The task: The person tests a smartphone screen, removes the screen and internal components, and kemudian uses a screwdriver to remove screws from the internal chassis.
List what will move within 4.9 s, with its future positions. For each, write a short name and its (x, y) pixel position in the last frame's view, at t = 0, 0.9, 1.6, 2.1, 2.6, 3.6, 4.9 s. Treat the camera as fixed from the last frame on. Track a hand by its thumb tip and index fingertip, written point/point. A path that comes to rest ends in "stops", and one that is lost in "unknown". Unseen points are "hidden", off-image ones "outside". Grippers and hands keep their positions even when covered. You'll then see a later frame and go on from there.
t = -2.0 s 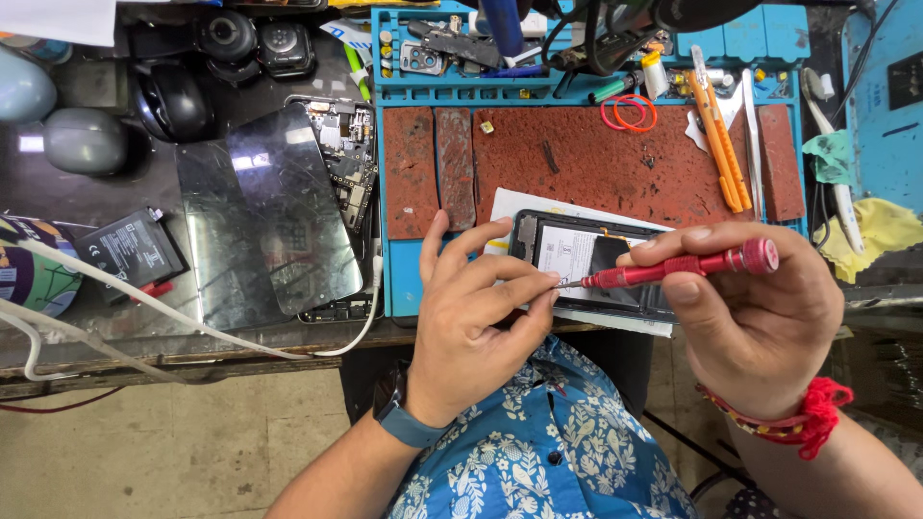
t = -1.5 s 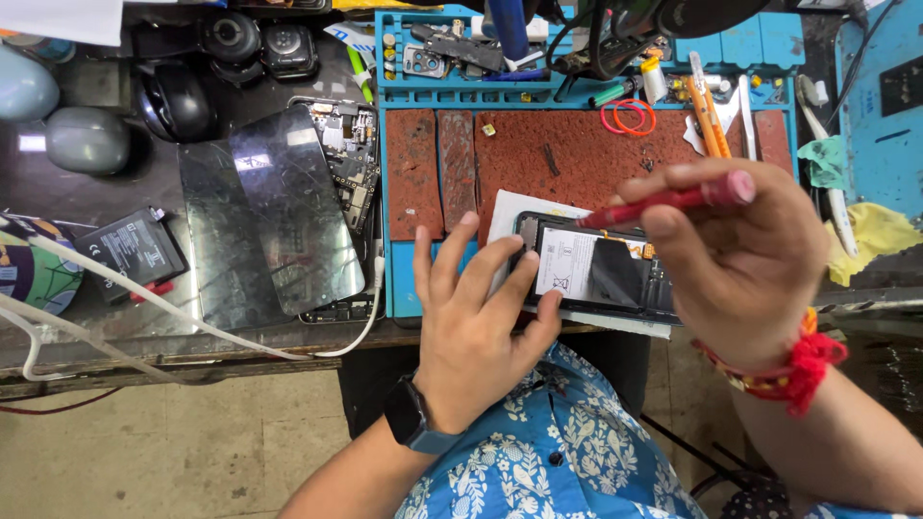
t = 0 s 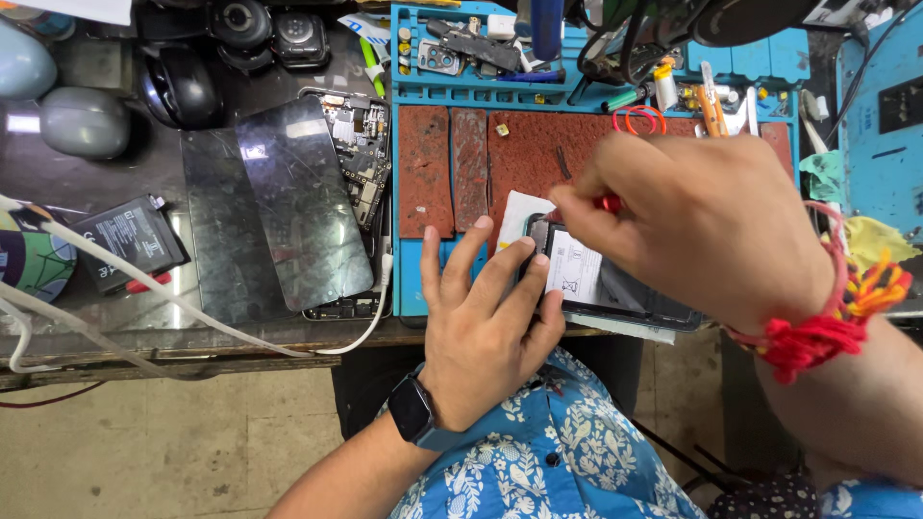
red precision screwdriver: (606, 205) (587, 188) (579, 201) (575, 199) (808, 160) (761, 164) (671, 295)
left hand: (553, 296)/(542, 264) (553, 295)/(543, 266) (551, 296)/(543, 266) (548, 295)/(541, 265) (548, 296)/(538, 250) (549, 301)/(539, 257) (561, 305)/(557, 292)
right hand: (574, 202)/(608, 194) (554, 209)/(582, 175) (577, 225)/(568, 187) (564, 219)/(563, 178) (779, 170)/(852, 128) (734, 165)/(796, 129) (642, 305)/(692, 265)

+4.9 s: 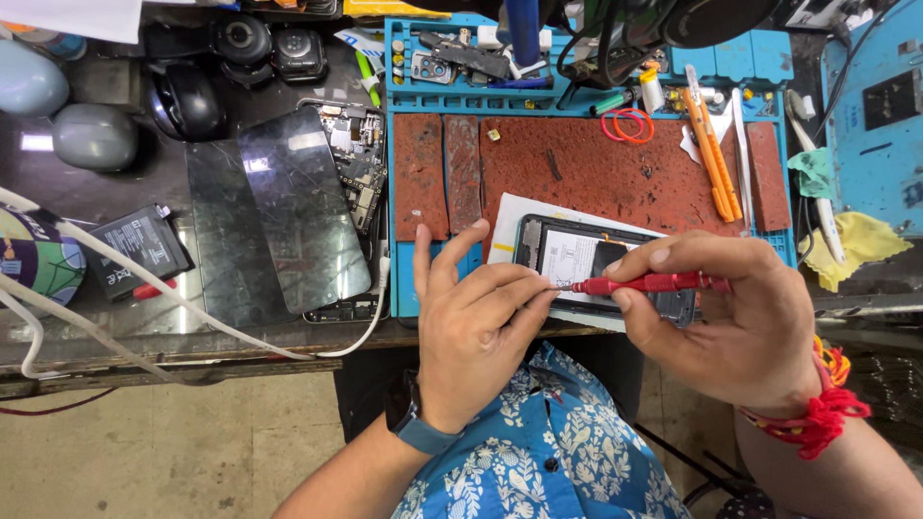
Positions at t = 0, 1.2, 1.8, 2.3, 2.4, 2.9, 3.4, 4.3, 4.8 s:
red precision screwdriver: (652, 284) (619, 242) (572, 248) (567, 221) (550, 224) (566, 230) (567, 231) (767, 160) (761, 163)
left hand: (549, 298)/(545, 286) (569, 314)/(535, 284) (565, 314)/(534, 283) (566, 313)/(534, 282) (566, 314)/(534, 280) (566, 314)/(535, 283) (566, 313)/(537, 281) (559, 311)/(534, 285) (558, 310)/(532, 287)
right hand: (626, 295)/(670, 254) (592, 252)/(625, 208) (572, 269)/(572, 249) (536, 243)/(571, 209) (549, 261)/(532, 216) (545, 261)/(553, 228) (547, 262)/(559, 216) (733, 172)/(806, 128) (726, 164)/(800, 124)

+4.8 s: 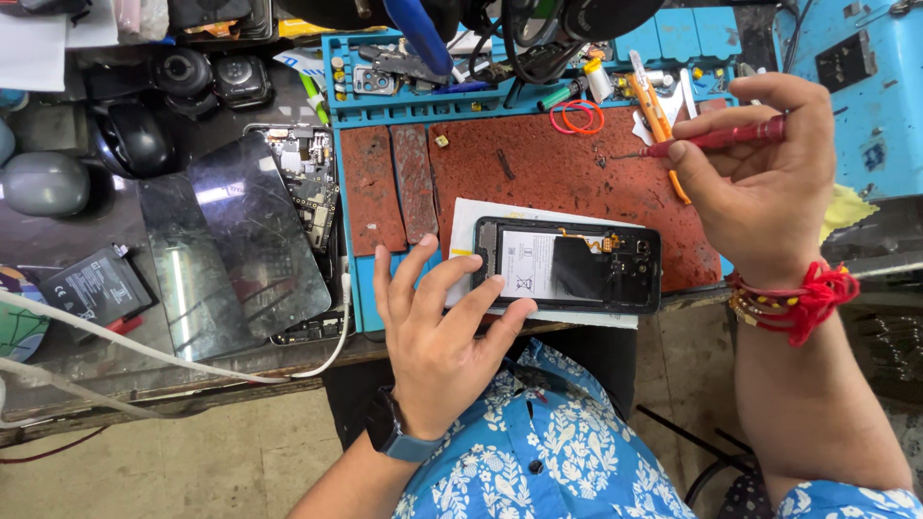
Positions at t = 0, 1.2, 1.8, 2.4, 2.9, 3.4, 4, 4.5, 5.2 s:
red precision screwdriver: (710, 141) (607, 282) (596, 287) (565, 294) (519, 305) hidden hidden hidden (479, 306)
left hand: (526, 308)/(496, 288) (512, 307)/(506, 290) (516, 306)/(499, 281) (528, 313)/(470, 233) stops
right hand: (677, 145)/(741, 99) (586, 301)/(621, 242) (578, 304)/(607, 249) (540, 309)/(557, 260) (509, 331)/(530, 304) (489, 334)/(507, 299) (484, 339)/(488, 299) (495, 343)/(497, 300) (488, 340)/(479, 301)

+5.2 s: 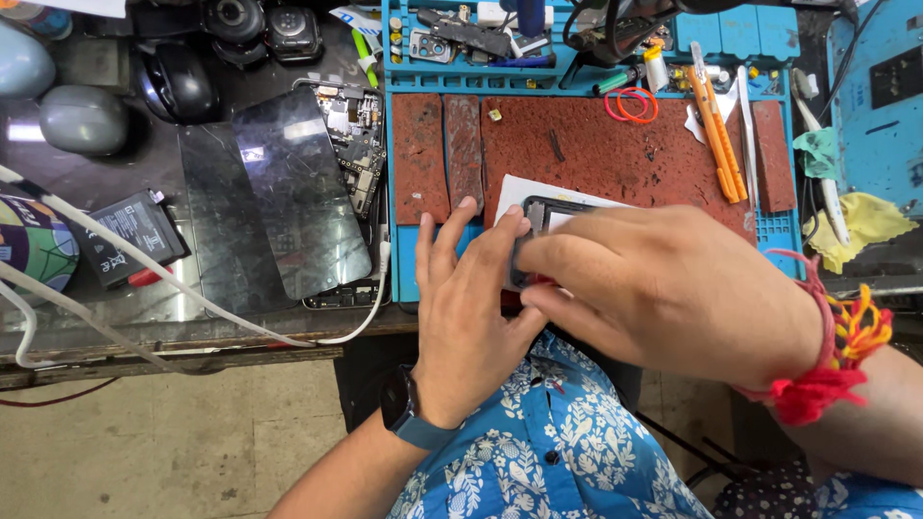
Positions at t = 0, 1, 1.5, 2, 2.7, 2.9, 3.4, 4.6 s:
red precision screwdriver: (534, 278) (766, 139) (745, 137) (690, 213) (658, 261) (657, 264) (748, 259) (793, 262)
left hand: (547, 294)/(518, 210) (560, 285)/(520, 218) (558, 286)/(518, 215) (551, 279)/(541, 243) (547, 288)/(546, 273) (549, 291)/(547, 273) (562, 292)/(545, 257) (633, 319)/(649, 279)
right hand: (538, 314)/(534, 273) (742, 148)/(819, 99) (715, 145)/(786, 97) (669, 220)/(731, 154) (627, 275)/(692, 214) (626, 277)/(686, 220) (716, 265)/(799, 212) (757, 267)/(817, 218)

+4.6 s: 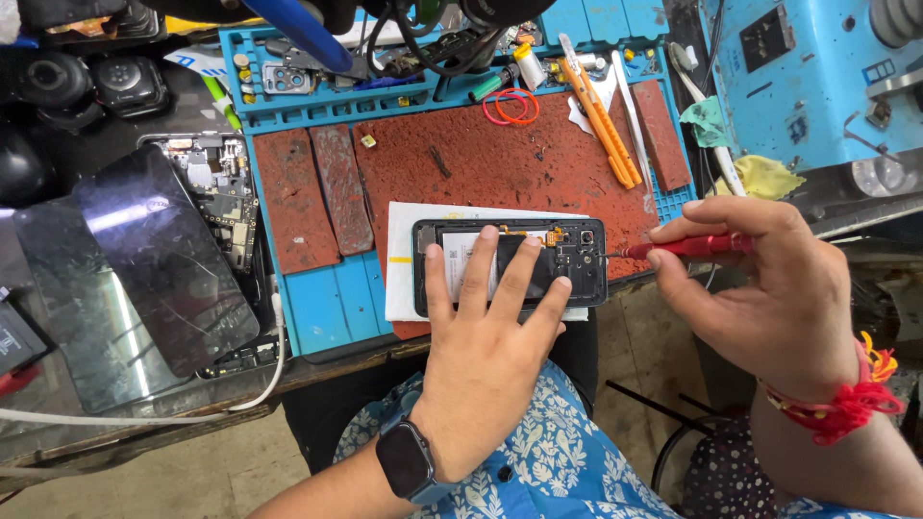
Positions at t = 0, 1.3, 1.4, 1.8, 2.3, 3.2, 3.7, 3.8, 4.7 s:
red precision screwdriver: (689, 248) (665, 240) (660, 253) (666, 249) (666, 243) (637, 120) (633, 125) (643, 135) (665, 303)
left hand: (553, 329)/(561, 284) (550, 330)/(561, 282) (546, 335)/(560, 286) (545, 333)/(562, 286) (549, 330)/(561, 285) (548, 340)/(562, 288) (562, 346)/(554, 288) (558, 336)/(545, 287) (529, 325)/(527, 303)
right hand: (661, 255)/(702, 202) (649, 267)/(652, 221) (658, 273)/(648, 230) (651, 274)/(651, 224) (645, 268)/(650, 228) (604, 133)/(661, 73) (601, 136)/(654, 80) (608, 143)/(666, 87) (635, 323)/(703, 248)

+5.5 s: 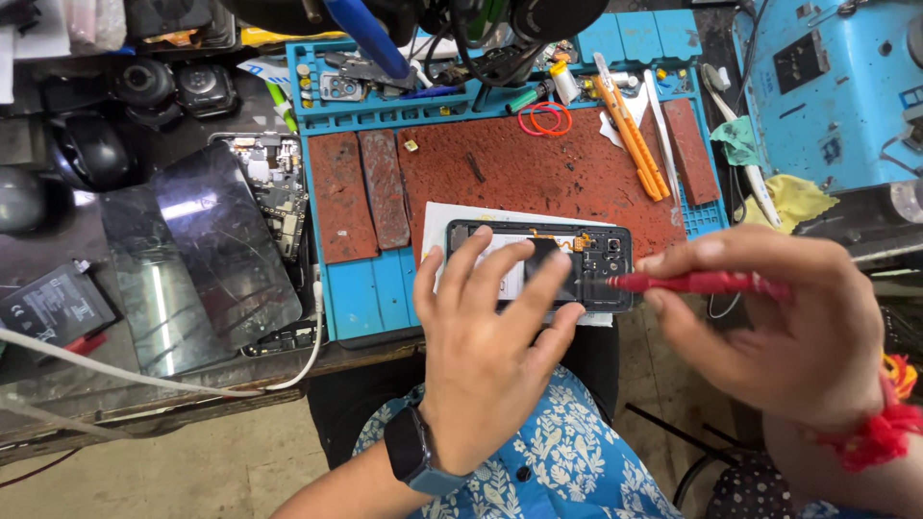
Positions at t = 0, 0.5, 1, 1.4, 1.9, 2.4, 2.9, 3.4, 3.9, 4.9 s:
red precision screwdriver: (692, 283) (671, 257) (654, 266) (643, 260) (647, 267) (646, 263) (668, 131) (649, 133) (669, 169) (462, 254)
left hand: (573, 317)/(559, 271) (582, 326)/(578, 288) (581, 324)/(578, 285) (581, 326)/(579, 286) (579, 326)/(577, 286) (580, 326)/(579, 286) (578, 329)/(579, 286) (576, 333)/(579, 289) (578, 315)/(564, 259) (440, 287)/(429, 260)
right hand: (659, 300)/(710, 238) (642, 274)/(672, 222) (641, 285)/(642, 246) (636, 289)/(637, 251) (636, 286)/(639, 252) (631, 285)/(629, 248) (646, 137)/(678, 98) (629, 139)/(660, 105) (639, 177)/(672, 138) (833, 23)/(875, 13)

